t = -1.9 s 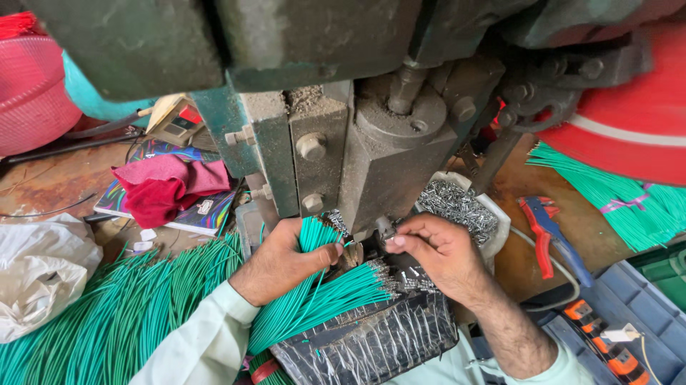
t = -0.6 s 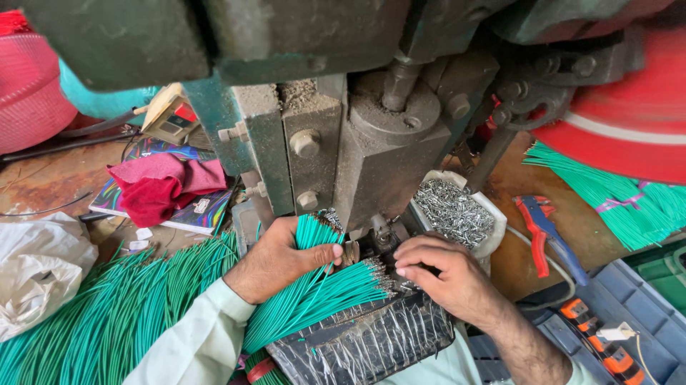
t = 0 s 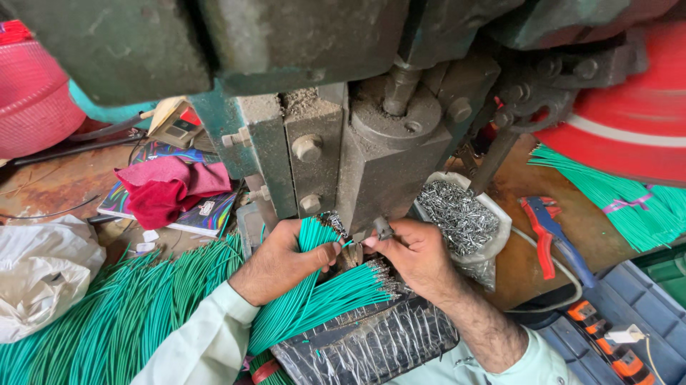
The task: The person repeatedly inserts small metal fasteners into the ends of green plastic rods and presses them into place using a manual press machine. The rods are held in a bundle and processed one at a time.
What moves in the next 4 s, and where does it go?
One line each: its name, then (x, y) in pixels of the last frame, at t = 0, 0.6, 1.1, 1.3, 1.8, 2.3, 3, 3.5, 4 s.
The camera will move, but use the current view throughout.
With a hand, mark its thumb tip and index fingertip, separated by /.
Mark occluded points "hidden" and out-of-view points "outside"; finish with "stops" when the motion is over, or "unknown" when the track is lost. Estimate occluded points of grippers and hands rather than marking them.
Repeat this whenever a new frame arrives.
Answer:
right hand: (371, 242)/(370, 242) (395, 262)/(387, 254) (410, 254)/(412, 251) (390, 246)/(383, 242) (369, 242)/(368, 241) (427, 267)/(420, 259) (394, 242)/(387, 236) (369, 244)/(373, 248) (407, 264)/(401, 255)

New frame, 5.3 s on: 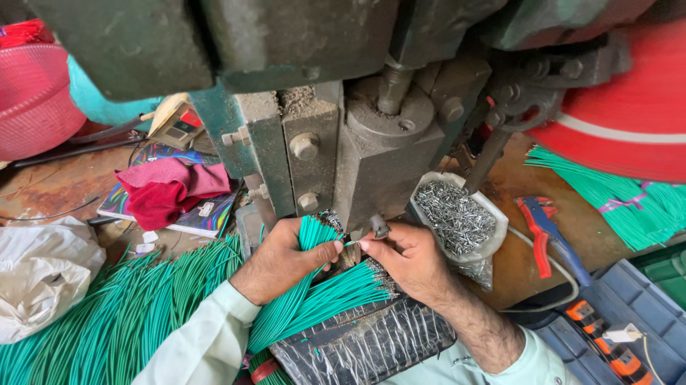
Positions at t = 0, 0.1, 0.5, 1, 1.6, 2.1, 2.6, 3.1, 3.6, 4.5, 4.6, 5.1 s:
right hand: (369, 248)/(364, 244) (377, 254)/(370, 248) (414, 257)/(410, 253) (366, 243)/(371, 247) (407, 266)/(400, 258) (383, 242)/(375, 240) (367, 243)/(365, 240) (409, 282)/(407, 275) (375, 244)/(369, 240) (400, 279)/(394, 271) (411, 292)/(407, 282) (381, 244)/(373, 240)

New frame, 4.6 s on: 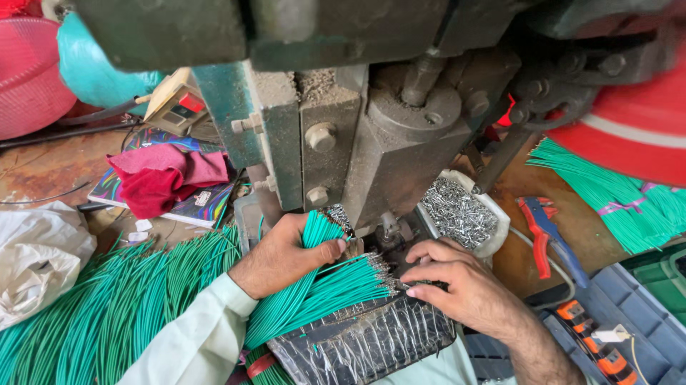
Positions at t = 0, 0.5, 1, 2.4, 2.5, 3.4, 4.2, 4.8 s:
right hand: (412, 289)/(408, 279) (382, 241)/(375, 236) (368, 240)/(368, 237) (412, 266)/(413, 263) (417, 253)/(415, 248) (365, 239)/(360, 235) (420, 276)/(419, 267) (370, 238)/(363, 231)

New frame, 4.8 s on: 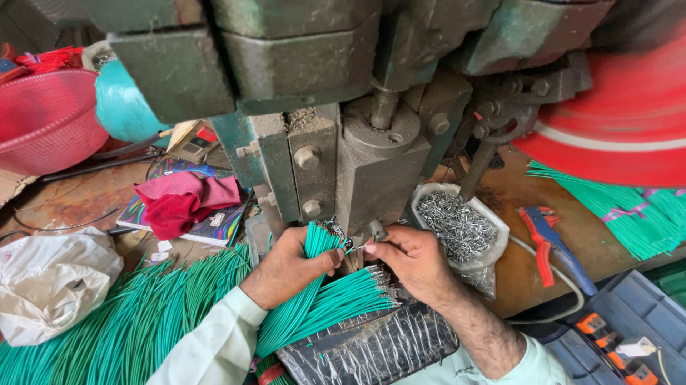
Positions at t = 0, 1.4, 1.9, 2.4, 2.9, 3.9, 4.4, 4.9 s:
red and blue wire stripper: (548, 241) (548, 241) (548, 241) (548, 241) (548, 241) (548, 241) (548, 240) (418, 314)
left hand: (340, 255)/(339, 259) (338, 256)/(336, 259) (337, 259)/(339, 255) (341, 263)/(344, 258) (341, 257)/(338, 260) (336, 257)/(341, 256) (336, 265)/(338, 261) (319, 267)/(326, 260)
right hand: (370, 249)/(363, 242) (373, 248)/(367, 242) (366, 252)/(364, 249) (429, 288)/(426, 282) (381, 248)/(373, 242) (393, 271)/(384, 263) (540, 249)/(564, 227) (419, 340)/(420, 279)

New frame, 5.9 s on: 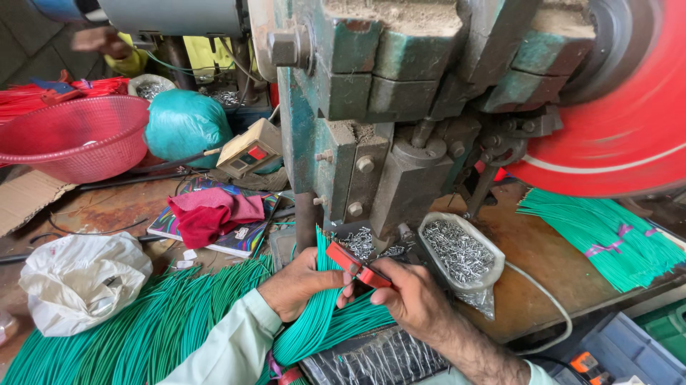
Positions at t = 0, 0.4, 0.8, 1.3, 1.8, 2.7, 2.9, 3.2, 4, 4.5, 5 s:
bundle of green wires: (320, 299) (319, 298) (322, 294) (323, 294) (328, 293) stops
red and blue wire stripper: (370, 274) (434, 275) (429, 246) (447, 242) (547, 270) (552, 274) stops
left hand: (350, 279)/(354, 278) (346, 274)/(350, 268) (348, 272)/(351, 268) (348, 273)/(349, 271) (355, 258)/(352, 267) (362, 264)/(362, 267) (360, 263)/(361, 266) (363, 264)/(362, 268) (365, 269)/(362, 273) (361, 264)/(360, 269) (360, 264)/(358, 270)
right hand: (378, 298)/(365, 275) (455, 299)/(436, 277) (416, 237)/(416, 246) (441, 243)/(442, 244) (536, 277)/(551, 262) (407, 259)/(401, 254) (388, 260)/(381, 255) (382, 264)/(380, 263) (432, 295)/(431, 292) (385, 264)/(381, 260) (385, 271)/(380, 267)

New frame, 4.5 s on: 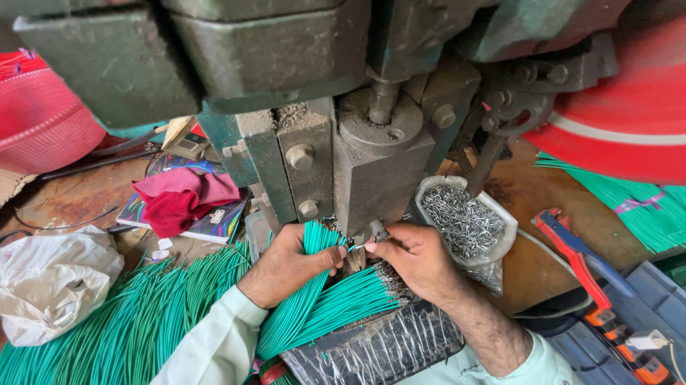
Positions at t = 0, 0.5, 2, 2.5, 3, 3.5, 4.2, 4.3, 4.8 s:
right hand: (372, 248)/(369, 243) (373, 256)/(368, 250) (436, 259)/(429, 253) (419, 251)/(416, 241) (371, 249)/(370, 249) (371, 253)/(367, 247) (414, 265)/(412, 259) (415, 269)/(410, 262) (424, 283)/(418, 279)

